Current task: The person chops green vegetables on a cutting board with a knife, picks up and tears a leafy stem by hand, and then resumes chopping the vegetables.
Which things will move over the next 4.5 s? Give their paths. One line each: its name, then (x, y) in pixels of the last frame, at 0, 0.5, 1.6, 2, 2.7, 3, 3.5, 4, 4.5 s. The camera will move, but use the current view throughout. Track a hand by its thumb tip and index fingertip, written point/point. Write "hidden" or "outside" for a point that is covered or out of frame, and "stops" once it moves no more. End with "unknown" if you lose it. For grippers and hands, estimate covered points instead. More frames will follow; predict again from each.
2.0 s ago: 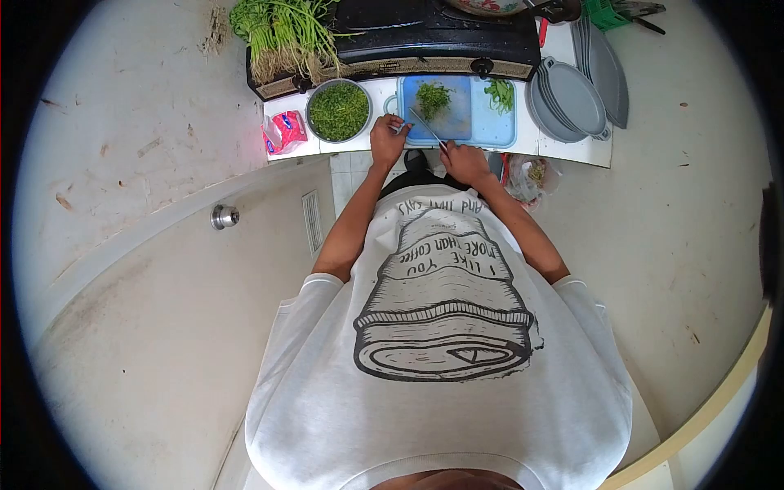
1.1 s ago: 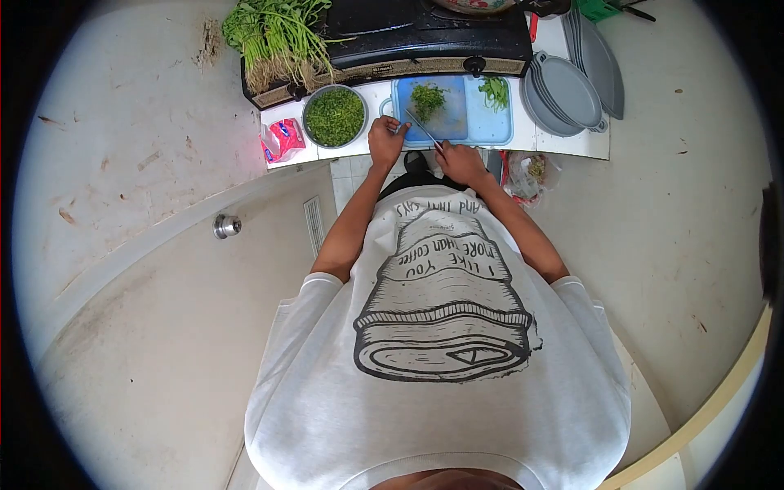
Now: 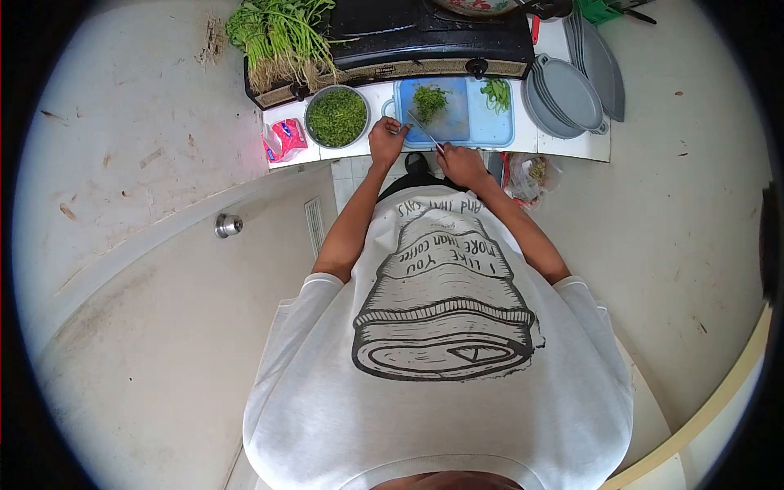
red-handled kitchen knife: (431, 137) (426, 140) (431, 145) (430, 144) (429, 144) (432, 144) (428, 144) (429, 144) (444, 124)
right hand: (439, 157)/(449, 156) (432, 156)/(443, 154) (438, 162)/(449, 160) (438, 161)/(448, 159) (439, 162)/(449, 160) (440, 161)/(450, 159) (435, 163)/(446, 161) (436, 163)/(446, 160) (450, 142)/(460, 138)

